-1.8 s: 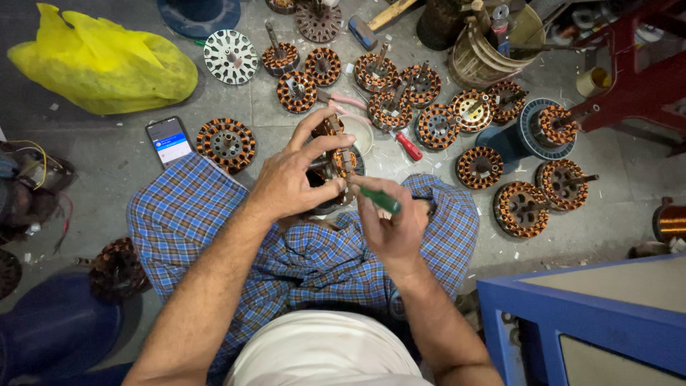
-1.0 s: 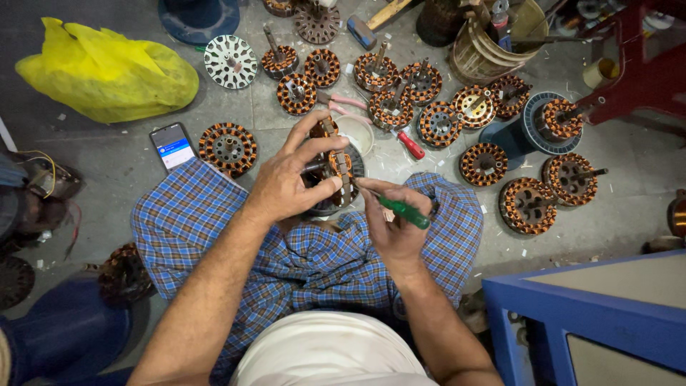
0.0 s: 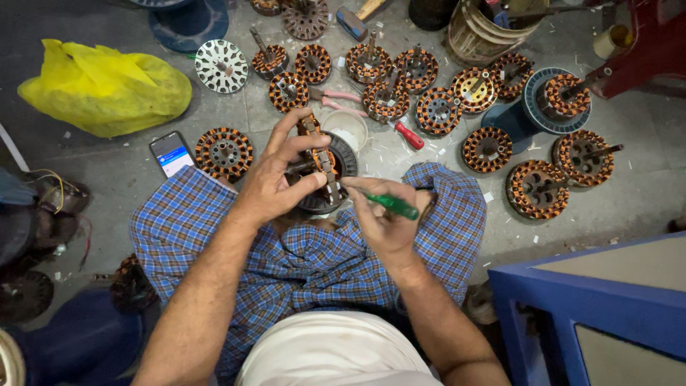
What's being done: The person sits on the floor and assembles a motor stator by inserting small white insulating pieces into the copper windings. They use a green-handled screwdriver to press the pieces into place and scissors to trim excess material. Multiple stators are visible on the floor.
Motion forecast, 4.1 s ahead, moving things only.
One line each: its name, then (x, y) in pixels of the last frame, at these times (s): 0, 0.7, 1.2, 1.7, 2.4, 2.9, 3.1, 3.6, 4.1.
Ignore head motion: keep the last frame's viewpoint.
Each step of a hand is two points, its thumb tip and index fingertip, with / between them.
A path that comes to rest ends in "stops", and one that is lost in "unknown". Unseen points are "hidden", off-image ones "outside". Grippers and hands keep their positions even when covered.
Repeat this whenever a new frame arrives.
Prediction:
copper-wound motor stator: (320, 160) (321, 160) (315, 170) (316, 173) (312, 172) (308, 166) (308, 166) (311, 165) (313, 162)
green-handled screwdriver: (375, 198) (362, 223) (386, 209) (382, 204) (358, 202) (351, 212) (355, 210) (361, 193) (363, 189)
left hand: (321, 183)/(324, 140) (323, 184)/(326, 141) (295, 174)/(291, 134) (293, 165)/(289, 133) (300, 169)/(292, 135) (299, 169)/(290, 135) (301, 171)/(291, 134) (307, 175)/(306, 135) (311, 181)/(316, 139)
right hand: (352, 192)/(370, 182) (342, 202)/(357, 202) (361, 200)/(389, 195) (356, 194)/(381, 186) (332, 188)/(348, 181) (329, 190)/(336, 193) (331, 192)/(335, 199) (341, 180)/(347, 183) (345, 183)/(349, 180)

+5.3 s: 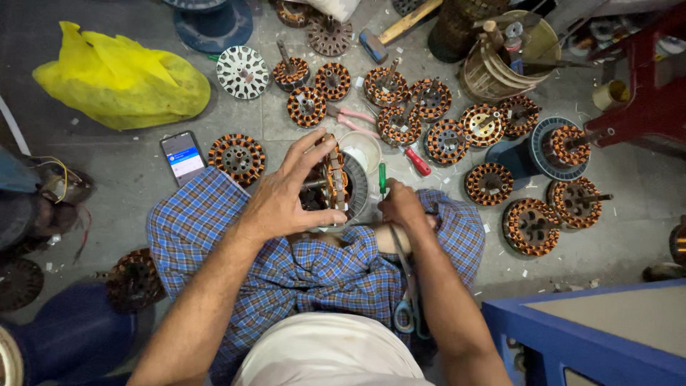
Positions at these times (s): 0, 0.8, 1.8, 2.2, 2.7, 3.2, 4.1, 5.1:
copper-wound motor stator: (333, 177) (329, 180) (333, 182) (332, 183) (333, 183) (332, 183) (320, 182) (320, 180)
green-handled screwdriver: (383, 191) (416, 171) (379, 198) (385, 188) (390, 186) (383, 189) (385, 190) (383, 196)
left hand: (341, 226)/(331, 142) (340, 230)/(330, 194) (341, 233)/(328, 200) (340, 231)/(329, 198) (341, 231)/(328, 201) (339, 231)/(326, 200) (314, 226)/(299, 143) (299, 234)/(301, 223)
right hand: (381, 205)/(384, 187) (408, 173)/(423, 161) (359, 199)/(367, 194) (367, 196)/(393, 172) (370, 192)/(399, 170) (363, 196)/(389, 177) (387, 198)/(392, 187) (346, 153)/(345, 153)

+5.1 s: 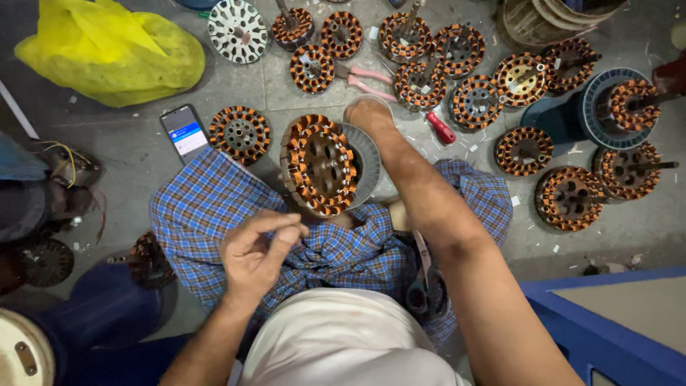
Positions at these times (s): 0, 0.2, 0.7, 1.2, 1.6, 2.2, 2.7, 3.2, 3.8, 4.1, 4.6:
blue-handled scissors: (424, 261) (424, 261) (424, 261) (424, 261) (424, 261) (434, 268) (426, 278) (410, 288) (407, 290) (407, 289) (420, 263)
small white insulating piece: hidden hidden hidden (378, 153) (360, 247) (366, 259) (378, 239) (406, 234) (403, 233) (401, 232) (387, 241)
left hand: (293, 230)/(294, 218) (288, 232)/(289, 220) (278, 229)/(282, 216) (321, 240)/(320, 225) (351, 250)/(356, 241) (362, 262)/(367, 246) (373, 243)/(375, 230) (402, 237)/(405, 230) (400, 237)/(401, 229) (398, 236)/(400, 228) (384, 242)/(388, 231)
right hand: (357, 122)/(356, 121) (360, 108)/(363, 114) (366, 120)/(366, 116) (385, 161)/(386, 150) (375, 249)/(374, 232) (419, 303)/(429, 284) (423, 310)/(434, 274) (393, 343)/(414, 277) (386, 336)/(409, 275) (386, 335)/(408, 274) (418, 312)/(416, 265)

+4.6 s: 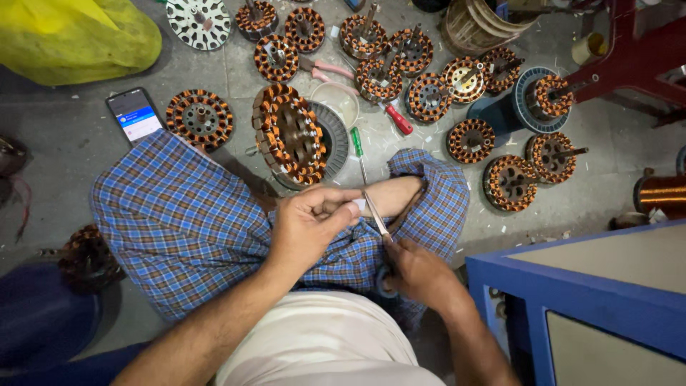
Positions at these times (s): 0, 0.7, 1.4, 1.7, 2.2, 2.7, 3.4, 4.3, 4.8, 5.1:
copper-wound motor stator: (289, 135) (289, 135) (289, 135) (289, 135) (289, 135) (289, 135) (289, 135) (288, 142) (297, 139) (307, 136)
blue-handled scissors: (385, 235) (367, 249) stops
small white insulating piece: (358, 206) (341, 233) (337, 234) (340, 230) (337, 228) (335, 231) (337, 233) (328, 204) (333, 171) (328, 154)
left hand: (355, 207)/(358, 196) (335, 232)/(337, 227) (331, 237)/(331, 230) (332, 235)/(333, 228) (331, 235)/(333, 228) (328, 239)/(331, 228) (332, 239)/(331, 227) (289, 213)/(249, 102) (319, 196)/(291, 94) (309, 167)/(303, 86)
right hand: (387, 279)/(381, 237) (349, 234)/(349, 227) (343, 240)/(344, 228) (344, 234)/(347, 223) (341, 233)/(345, 221) (343, 239)/(341, 223) (342, 236)/(343, 229) (337, 216)/(335, 201) (339, 186)/(342, 173) (336, 166)/(337, 152)

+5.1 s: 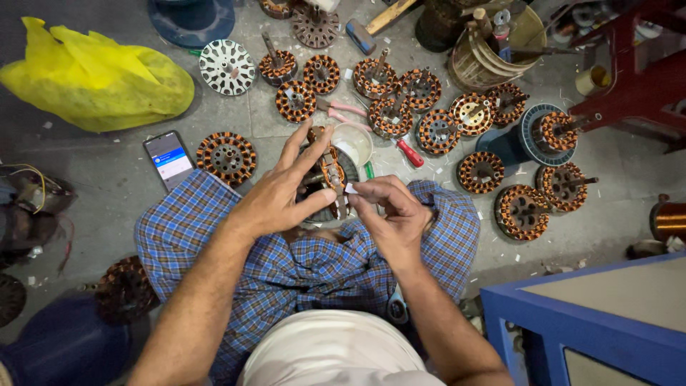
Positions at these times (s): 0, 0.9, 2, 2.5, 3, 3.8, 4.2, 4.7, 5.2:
green-handled screwdriver: (371, 177) (371, 177) (371, 177) (371, 177) (371, 177) (371, 177) (371, 177) (371, 177) (384, 189)
small white insulating piece: (350, 189) (349, 182) (345, 183) (341, 185) (344, 185) (339, 184) (337, 184) (335, 185) (330, 181)
left hand: (334, 200)/(329, 130) (333, 194)/(333, 132) (331, 190)/(338, 139) (331, 192)/(338, 139) (333, 203)/(333, 135) (328, 192)/(336, 135) (327, 191)/(332, 133) (313, 179)/(327, 127) (341, 207)/(322, 113)
right hand: (357, 199)/(358, 186) (353, 196)/(357, 183) (358, 195)/(356, 185) (351, 192)/(349, 181) (358, 189)/(356, 182) (348, 187)/(350, 181) (346, 187)/(348, 174) (376, 196)/(382, 184) (374, 188)/(377, 169)

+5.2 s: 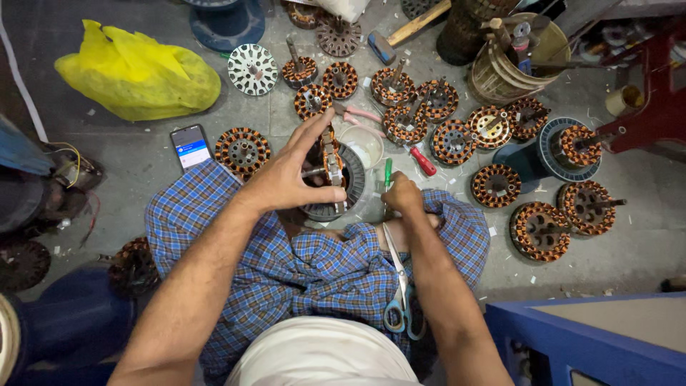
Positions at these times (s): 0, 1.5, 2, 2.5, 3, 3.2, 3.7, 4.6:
green-handled screwdriver: (387, 187) (376, 207) (349, 202) (366, 192) (390, 223) (384, 221) (378, 225) (393, 213)
left hand: (343, 201)/(332, 109) (328, 179)/(337, 129) (339, 191)/(339, 132) (335, 185)/(338, 135) (335, 179)/(339, 136) stops
right hand: (388, 198)/(394, 180) (369, 186)/(401, 176) (348, 185)/(373, 175) (359, 180)/(381, 161) (360, 195)/(385, 191) (352, 193)/(369, 192) (349, 193)/(368, 196) (356, 191)/(369, 195)

